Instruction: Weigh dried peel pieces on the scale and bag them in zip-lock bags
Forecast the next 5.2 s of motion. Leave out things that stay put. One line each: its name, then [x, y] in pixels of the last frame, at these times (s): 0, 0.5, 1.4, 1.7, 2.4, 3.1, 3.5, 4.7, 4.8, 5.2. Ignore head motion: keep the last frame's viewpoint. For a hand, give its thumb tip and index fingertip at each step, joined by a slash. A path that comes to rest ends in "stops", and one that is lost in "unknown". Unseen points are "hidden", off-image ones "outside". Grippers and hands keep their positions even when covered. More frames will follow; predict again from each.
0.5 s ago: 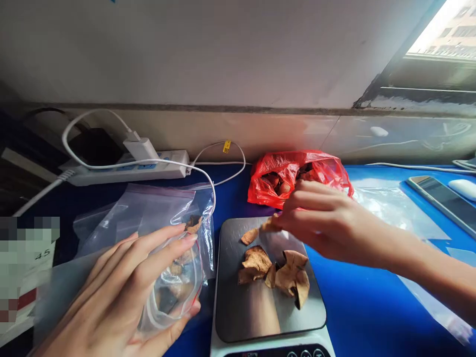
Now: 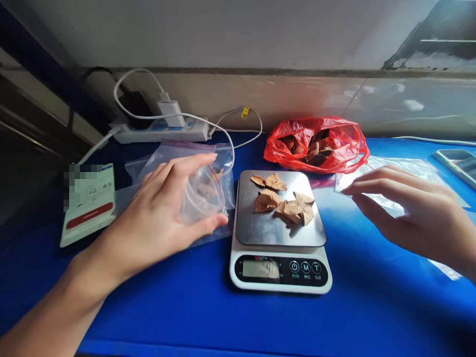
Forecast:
clear zip-lock bag: [190, 200] [188, 205] [186, 215] [188, 211] [188, 214] [192, 214] stops
small dried peel sliver: [258, 180] [258, 180] [258, 180] [256, 180] [263, 137] [363, 167] [364, 167] [374, 178] [391, 177] [358, 177]
right hand: [355, 200]/[347, 198] [346, 226]/[336, 225] [346, 191]/[337, 192] [259, 171]/[253, 165] [263, 136]/[268, 147] [360, 169]/[359, 165] [358, 173]/[368, 172] [361, 183]/[356, 204] [376, 184]/[368, 201] [354, 181]/[341, 189]

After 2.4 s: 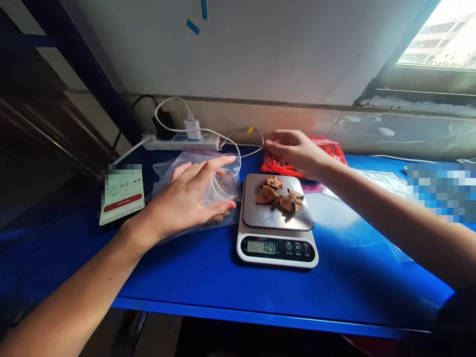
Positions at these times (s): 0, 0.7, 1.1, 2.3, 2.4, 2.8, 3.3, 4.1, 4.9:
small dried peel sliver: [266, 145] [340, 170] [341, 169] [345, 175] [355, 173] [334, 173] hidden hidden hidden
left hand: [232, 201]/[234, 158] [235, 201]/[237, 159] [237, 203]/[239, 160] [232, 205]/[240, 169] [233, 205]/[239, 169] [233, 208]/[241, 168] [230, 207]/[238, 169] [229, 211]/[238, 174] [236, 213]/[242, 175]
right hand: [265, 145]/[269, 153] [339, 172]/[340, 170] [338, 175]/[346, 175] [337, 180]/[336, 197] [346, 178]/[344, 193] [332, 177]/[325, 185] [278, 184]/[282, 186] unknown

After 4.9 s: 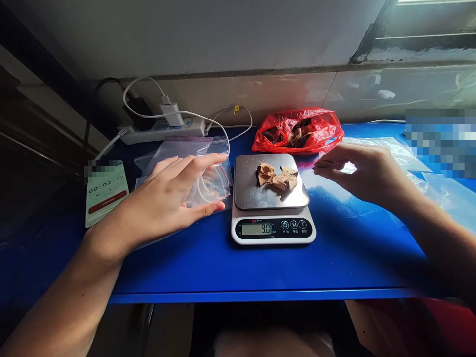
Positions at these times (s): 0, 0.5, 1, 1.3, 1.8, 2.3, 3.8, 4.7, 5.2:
small dried peel sliver: hidden hidden hidden hidden hidden [266, 167] [262, 163] [328, 151] [319, 159]
right hand: [319, 171]/[321, 173] [320, 170]/[314, 171] [291, 151]/[287, 143] [275, 163]/[259, 162] [268, 158]/[256, 158] [322, 155]/[317, 159] [268, 164]/[270, 166] [336, 162]/[328, 160] [327, 166]/[316, 168]

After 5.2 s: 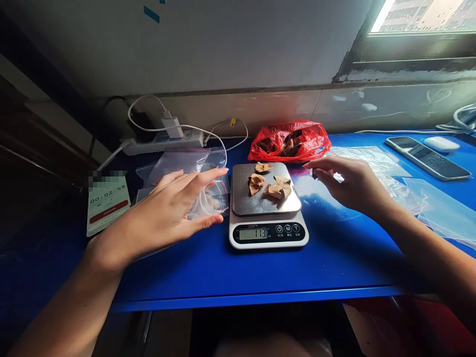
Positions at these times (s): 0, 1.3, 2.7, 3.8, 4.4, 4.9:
small dried peel sliver: [308, 168] [313, 171] [289, 125] hidden hidden hidden
left hand: [219, 213]/[225, 172] [218, 216]/[227, 177] [218, 216]/[226, 177] [216, 214]/[223, 177] [211, 221]/[223, 175] [214, 218]/[223, 174]
right hand: [317, 174]/[307, 175] [317, 173]/[309, 172] [290, 133]/[288, 135] [287, 132]/[278, 132] [284, 130]/[279, 134] [286, 139]/[277, 146]

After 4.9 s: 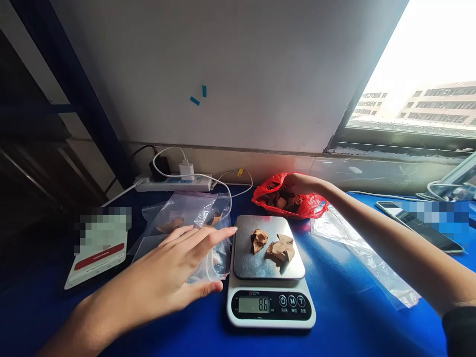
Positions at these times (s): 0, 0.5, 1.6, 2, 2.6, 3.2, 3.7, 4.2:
right hand: [290, 192]/[281, 197] [292, 197]/[289, 199] [289, 195]/[294, 197] [293, 198]/[293, 198] [285, 193]/[286, 194] [294, 189]/[292, 189] [285, 177]/[276, 160] [288, 188]/[278, 182]

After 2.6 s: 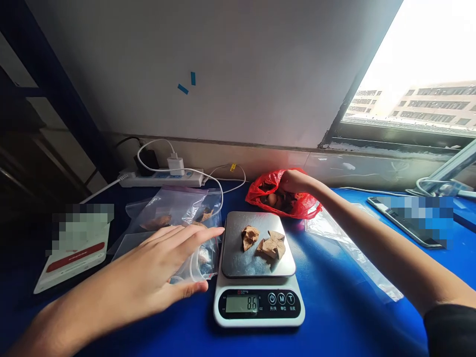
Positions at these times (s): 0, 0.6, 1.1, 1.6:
right hand: [278, 189]/[279, 190] [286, 185]/[285, 186] [278, 173]/[269, 155] [281, 185]/[271, 178]

